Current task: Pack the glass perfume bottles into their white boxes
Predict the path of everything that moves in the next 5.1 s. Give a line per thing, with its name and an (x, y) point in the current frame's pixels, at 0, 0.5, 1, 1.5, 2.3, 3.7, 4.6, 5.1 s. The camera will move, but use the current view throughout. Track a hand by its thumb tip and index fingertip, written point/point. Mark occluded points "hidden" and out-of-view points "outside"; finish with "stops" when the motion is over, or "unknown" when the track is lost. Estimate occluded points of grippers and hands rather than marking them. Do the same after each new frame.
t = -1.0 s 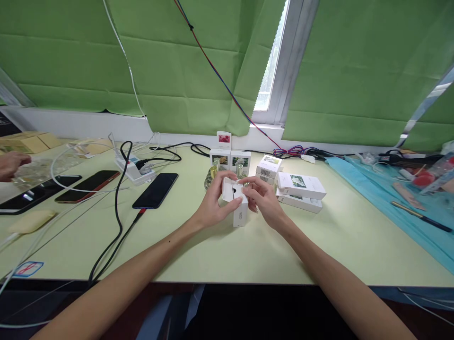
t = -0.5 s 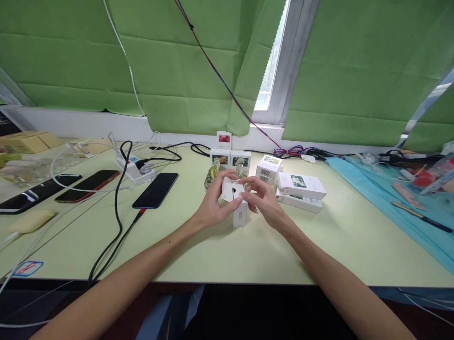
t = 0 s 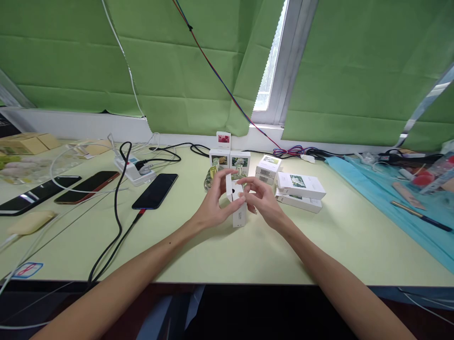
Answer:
left hand: (244, 199)/(236, 173) (240, 193)/(240, 175) (244, 195)/(247, 180) (244, 195)/(247, 181) (243, 197)/(245, 182) (244, 199)/(250, 179) (247, 199)/(249, 183) (250, 200)/(249, 183)

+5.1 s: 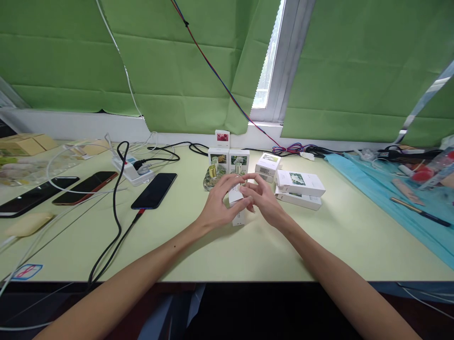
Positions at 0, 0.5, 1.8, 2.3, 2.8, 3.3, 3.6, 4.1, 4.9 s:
left hand: (249, 198)/(248, 182) (250, 196)/(248, 183) (248, 199)/(248, 181) (245, 202)/(245, 175) (244, 205)/(242, 178) (238, 200)/(238, 181) (236, 199)/(236, 180) (237, 194)/(231, 179) (228, 184)/(224, 188)

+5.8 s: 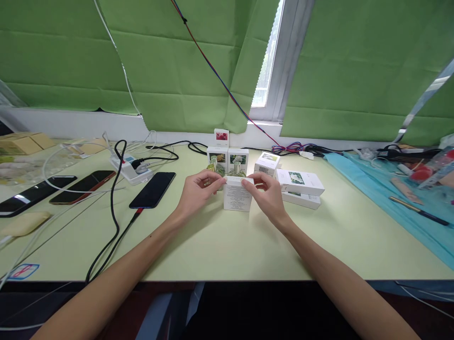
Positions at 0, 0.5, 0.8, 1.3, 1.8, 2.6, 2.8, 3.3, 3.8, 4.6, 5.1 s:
left hand: (230, 181)/(224, 183) (228, 180)/(223, 185) (229, 181)/(223, 186) (227, 182)/(221, 187) (229, 177)/(219, 193) (230, 179)/(218, 194) (229, 179)/(218, 195) (230, 179)/(218, 195) (231, 181)/(221, 191) (235, 189)/(241, 180) (235, 188)/(238, 178)
right hand: (243, 180)/(247, 182) (243, 180)/(246, 182) (243, 180)/(246, 182) (244, 179)/(244, 183) (243, 179)/(244, 183) (242, 180)/(245, 183) (242, 180)/(245, 183) (242, 181)/(244, 184) (241, 182)/(241, 186) (246, 180)/(238, 182) (245, 176)/(238, 179)

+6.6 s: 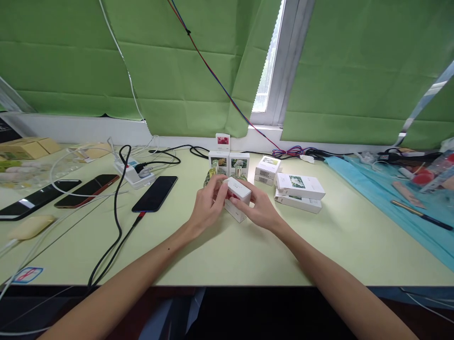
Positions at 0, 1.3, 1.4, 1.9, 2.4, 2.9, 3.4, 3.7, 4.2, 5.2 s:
white perfume box with red flower picture: (238, 199) (257, 193) (259, 192) (260, 181) (252, 174) (244, 171) (240, 171) stops
left hand: (228, 185)/(229, 182) (232, 189)/(229, 182) (231, 188)/(229, 183) (216, 179)/(215, 178) (206, 170)/(207, 169) (209, 173)/(209, 172) (210, 174)/(210, 173) (210, 174)/(210, 174) (210, 174)/(210, 174) (217, 183)/(220, 182)
right hand: (233, 199)/(230, 184) (261, 190)/(266, 191) (266, 189)/(268, 190) (263, 177)/(264, 177) (253, 174)/(257, 173) (250, 172)/(251, 168) (251, 173)/(245, 162) (249, 174)/(244, 158) (246, 174)/(243, 160) (265, 173)/(269, 164)

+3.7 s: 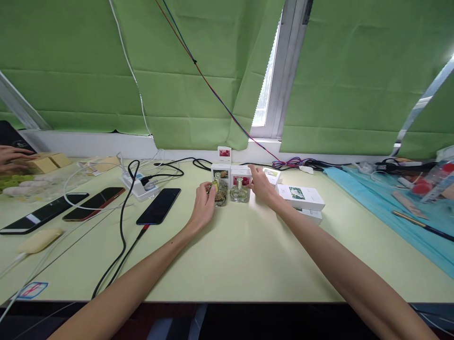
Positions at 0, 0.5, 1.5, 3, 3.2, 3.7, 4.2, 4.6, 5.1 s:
white perfume box with dark green picture: (301, 196) (301, 196) (301, 196) hidden (297, 198) (288, 202) (272, 198) (268, 198) (238, 220)
white perfume box with light green picture: (308, 215) (308, 215) (308, 215) (308, 215) (308, 215) (293, 215) (278, 210) (277, 208) (276, 203)
left hand: (213, 186)/(213, 186) (213, 187)/(213, 186) (221, 195)/(224, 195) (224, 196)/(227, 195) (225, 196)/(227, 195) (226, 196)/(228, 197) (227, 197)/(229, 200) (228, 198)/(230, 201) (223, 195)/(223, 209)
right hand: (251, 185)/(246, 170) (248, 186)/(245, 171) (266, 184)/(271, 175) unknown

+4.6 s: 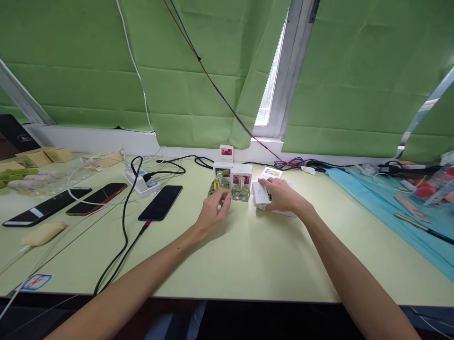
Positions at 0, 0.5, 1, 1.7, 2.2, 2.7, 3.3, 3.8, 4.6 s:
white perfume box with dark green picture: (270, 197) (241, 219) (233, 231) (235, 210) (243, 206) stops
left hand: (230, 196)/(231, 200) (225, 193)/(225, 207) (228, 194)/(229, 210) (219, 186)/(228, 198) (228, 192)/(228, 194) (232, 199)/(237, 198) (229, 200)/(239, 204) (234, 197)/(235, 207) (235, 202)/(234, 207)
right hand: (266, 208)/(258, 186) (244, 233)/(231, 212) (240, 244)/(221, 226) (233, 230)/(226, 196) (230, 217)/(240, 179) (231, 216)/(234, 182) (231, 217)/(238, 189) (227, 222)/(239, 189) (232, 214)/(241, 186)

